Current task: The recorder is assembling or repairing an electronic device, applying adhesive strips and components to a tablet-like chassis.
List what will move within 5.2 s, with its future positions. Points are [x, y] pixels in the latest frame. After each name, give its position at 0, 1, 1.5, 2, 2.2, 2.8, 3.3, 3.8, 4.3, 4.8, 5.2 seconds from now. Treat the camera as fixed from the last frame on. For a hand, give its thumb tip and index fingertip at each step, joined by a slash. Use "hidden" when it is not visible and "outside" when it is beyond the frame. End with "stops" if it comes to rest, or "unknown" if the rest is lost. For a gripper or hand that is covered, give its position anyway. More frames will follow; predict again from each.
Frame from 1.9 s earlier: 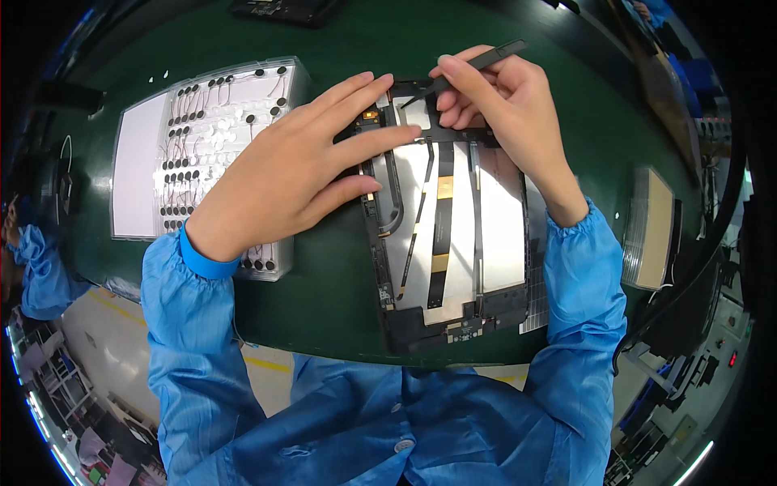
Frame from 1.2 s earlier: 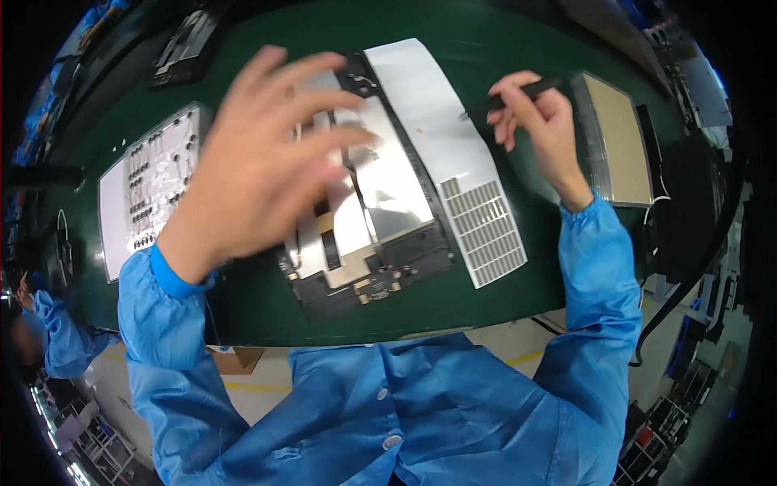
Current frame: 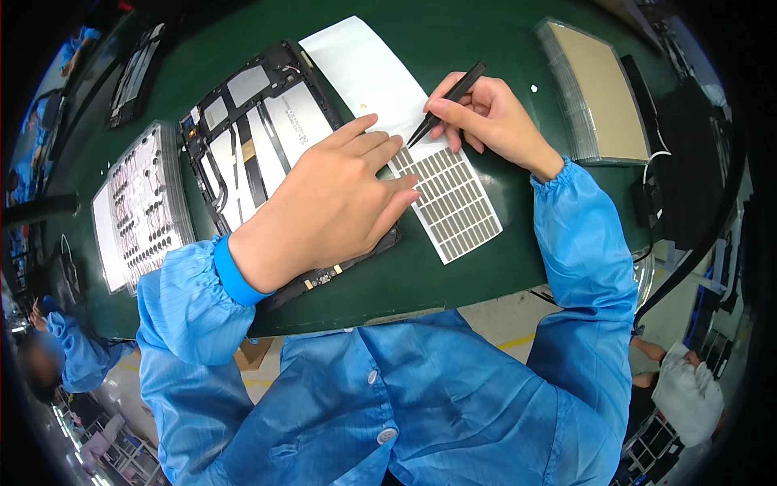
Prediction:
black tweezers: [449, 102] [300, 12] [293, 17] [246, 1] [162, 123] [127, 115] [122, 108] [126, 88] [107, 66] [308, 6] [314, 36]
small gray adhesive strip: [406, 154] [274, 69] [264, 71] hidden hidden hidden hidden hidden hidden hidden hidden
coin motor with wires: hidden hidden hidden hidden hidden [138, 149] [121, 164] [134, 142] [103, 129] [259, 61] [286, 69]
left hand: [409, 193]/[413, 176] [254, 107]/[246, 81] [264, 106]/[270, 77] [186, 162]/[187, 128] [110, 172]/[113, 167] [123, 168]/[124, 163] [114, 181]/[106, 175] [136, 172]/[131, 166] [112, 135]/[111, 127] [249, 74]/[234, 71] [283, 80]/[269, 80]
right hand: [433, 108]/[428, 111] [284, 10]/[296, 28] [283, 15]/[291, 23] [223, 23]/[218, 24] [160, 127]/[143, 135] [138, 136]/[121, 134] [124, 140]/[120, 118] [121, 124]/[123, 102] [100, 113]/[101, 80] [266, 52]/[277, 16] [287, 59]/[291, 40]

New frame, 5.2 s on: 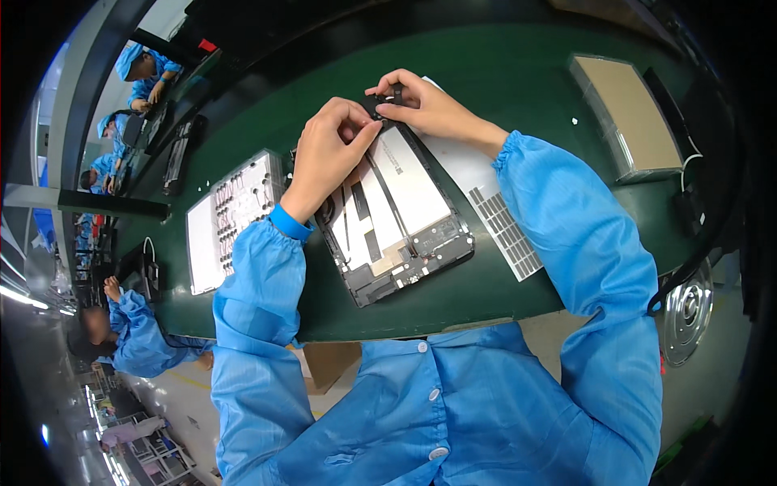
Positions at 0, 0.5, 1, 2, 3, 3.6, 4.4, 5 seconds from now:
black tweezers: [396, 91] [389, 96] [389, 92] hidden [518, 99] [522, 152] [532, 133] [414, 100]
tablet chassis with flex cables: [386, 204] [386, 204] [386, 204] [305, 84] [222, 138] stops
tablet chassis with flex cables: hidden hidden hidden [389, 193] [395, 217] stops
small gray adhesive strip: hidden hidden hidden hidden hidden [486, 198] [499, 163] hidden
left hand: [377, 126]/[365, 126] [371, 133]/[361, 131] [365, 124]/[357, 123] [340, 185]/[315, 164] [396, 213]/[399, 170] [482, 249]/[491, 211] [450, 226]/[472, 178] [344, 201]/[329, 149]
right hand: [377, 109]/[377, 94] [369, 120]/[366, 95] [367, 116]/[369, 94] [386, 30]/[394, 21] [497, 98]/[479, 96] [504, 163]/[504, 166] [524, 123]/[516, 135] [399, 106]/[403, 107]

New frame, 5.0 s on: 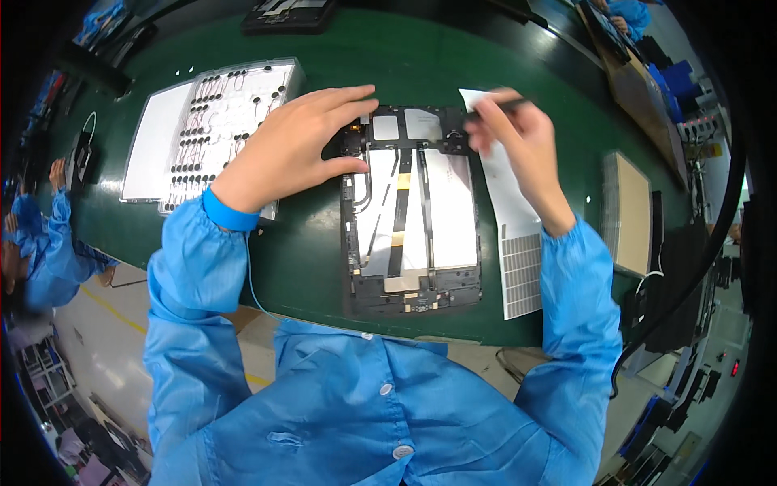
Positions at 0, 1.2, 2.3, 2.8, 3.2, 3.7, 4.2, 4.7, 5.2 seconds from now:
black tweezers: [498, 109] [539, 120] [555, 198] [484, 92] [469, 93] [481, 91] [518, 87] [314, 73] [312, 18]
small gray adhesive strip: hidden hidden [517, 222] [447, 119] [440, 127] [444, 122] hidden hidden hidden
coin motor with wires: hidden hidden hidden hidden hidden hidden hidden [292, 92] [289, 62]
left hand: [364, 161]/[381, 98] [361, 146]/[376, 130] [476, 287]/[502, 250] [425, 167]/[421, 113] [427, 171]/[433, 122] [424, 166]/[438, 132] [453, 183]/[454, 143] [443, 239]/[404, 232] [227, 64]/[231, 61]
right hand: [485, 106]/[477, 106] [540, 113]/[530, 113] [551, 193]/[542, 193] [486, 83]/[473, 96] [466, 86]/[463, 93] [475, 84]/[466, 91] [499, 74]/[489, 70] [326, 73]/[292, 81] [289, 56]/[298, 29]

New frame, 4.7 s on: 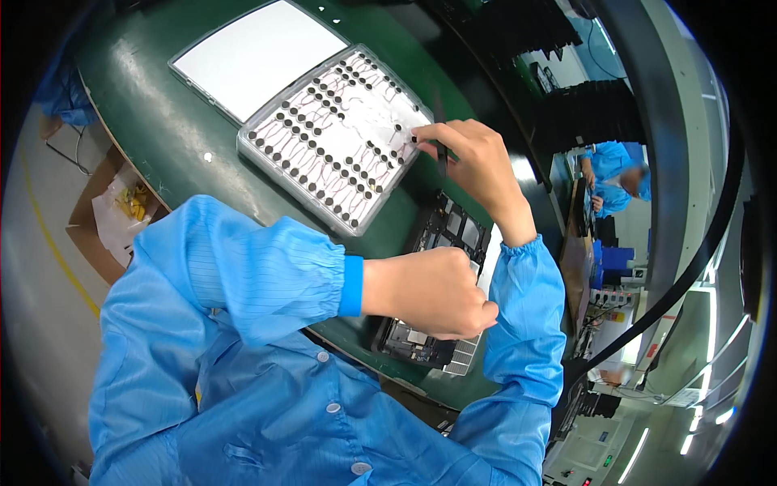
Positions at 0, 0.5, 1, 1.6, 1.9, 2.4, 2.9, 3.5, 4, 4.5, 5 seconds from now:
black tweezers: [442, 143] [481, 113] [454, 113] [470, 111] [475, 117] [530, 200] [526, 268] [509, 250] [498, 247] [493, 242] [491, 234]
coin motor with wires: [413, 139] [431, 116] [433, 99] [420, 106] [416, 106] [482, 200] [491, 258] [473, 258] [480, 239] [468, 239] [466, 241]
left hand: [478, 316]/[456, 302] [408, 76]/[408, 74] [426, 89]/[431, 85] [406, 97]/[412, 92] [394, 103]/[395, 96] [375, 94]/[371, 84] [479, 262]/[482, 249] [470, 265]/[475, 254] [487, 236]/[484, 230] [464, 242]/[463, 236] [463, 247]/[464, 242]
right hand: [443, 148]/[427, 136] [436, 113]/[461, 105] [436, 103]/[448, 104] [441, 101]/[459, 98] [439, 101]/[461, 105] [500, 188]/[516, 190] [506, 264]/[516, 266] [503, 239]/[505, 238] [486, 241]/[491, 237] [472, 244]/[485, 234] [468, 240]/[479, 226]

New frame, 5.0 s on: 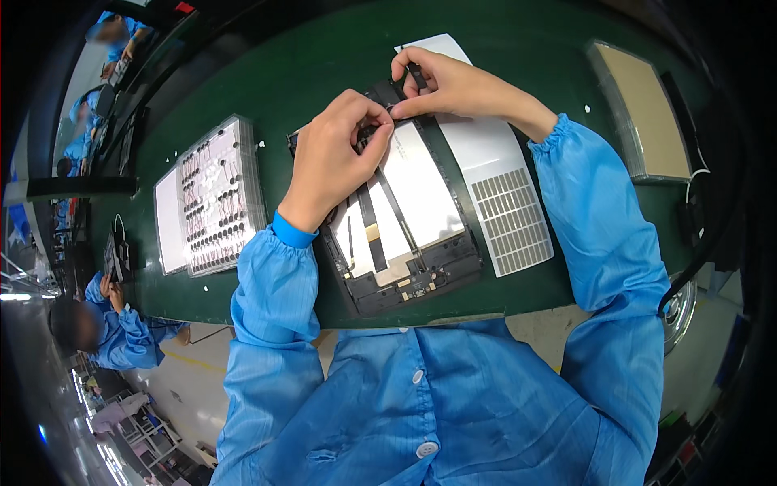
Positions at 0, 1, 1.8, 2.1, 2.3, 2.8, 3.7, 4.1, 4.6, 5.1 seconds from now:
black tweezers: [414, 73] [455, 127] outside hidden hidden hidden hidden hidden hidden hidden
tablet chassis with flex cables: [395, 207] [381, 190] [231, 60] [198, 78] stops
left hand: [386, 129]/[383, 124] [361, 186]/[324, 137] [397, 231]/[411, 226] [412, 246]/[427, 241] [425, 255]/[440, 255] [421, 259]/[437, 260] stops
right hand: [396, 112]/[398, 83] [434, 165]/[454, 141] outside outside unknown

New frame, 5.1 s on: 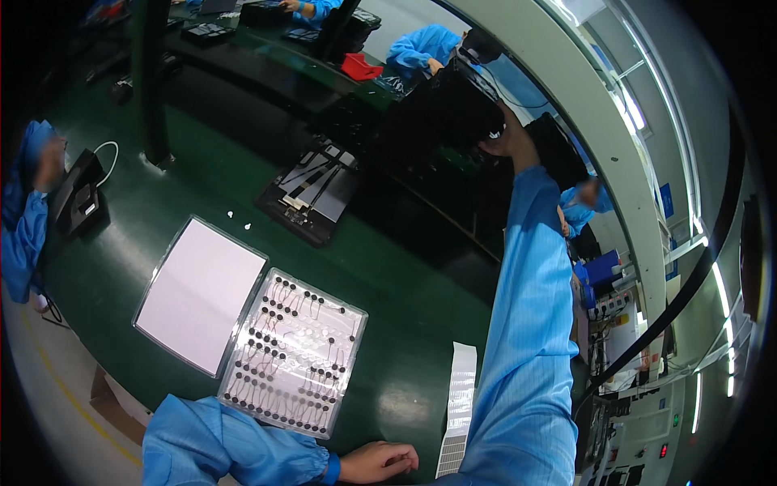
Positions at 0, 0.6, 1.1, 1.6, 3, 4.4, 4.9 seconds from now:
stack of black tablet chassis: [461, 107] [510, 100] [455, 93] [534, 228] [394, 420] stops
tablet chassis with foam sheets: hidden hidden hidden [461, 125] [455, 123] [400, 365] [395, 372]
left hand: [412, 465]/[414, 467] [422, 469]/[424, 469] [416, 465]/[419, 465] [412, 428]/[420, 417] outside outside/[319, 452] [369, 347]/[368, 305]
right hand: [499, 100]/[494, 123] [515, 120]/[511, 117] [490, 94]/[485, 98] [581, 268]/[561, 254] [467, 130]/[459, 150] [456, 309]/[451, 275] [480, 335]/[478, 321]

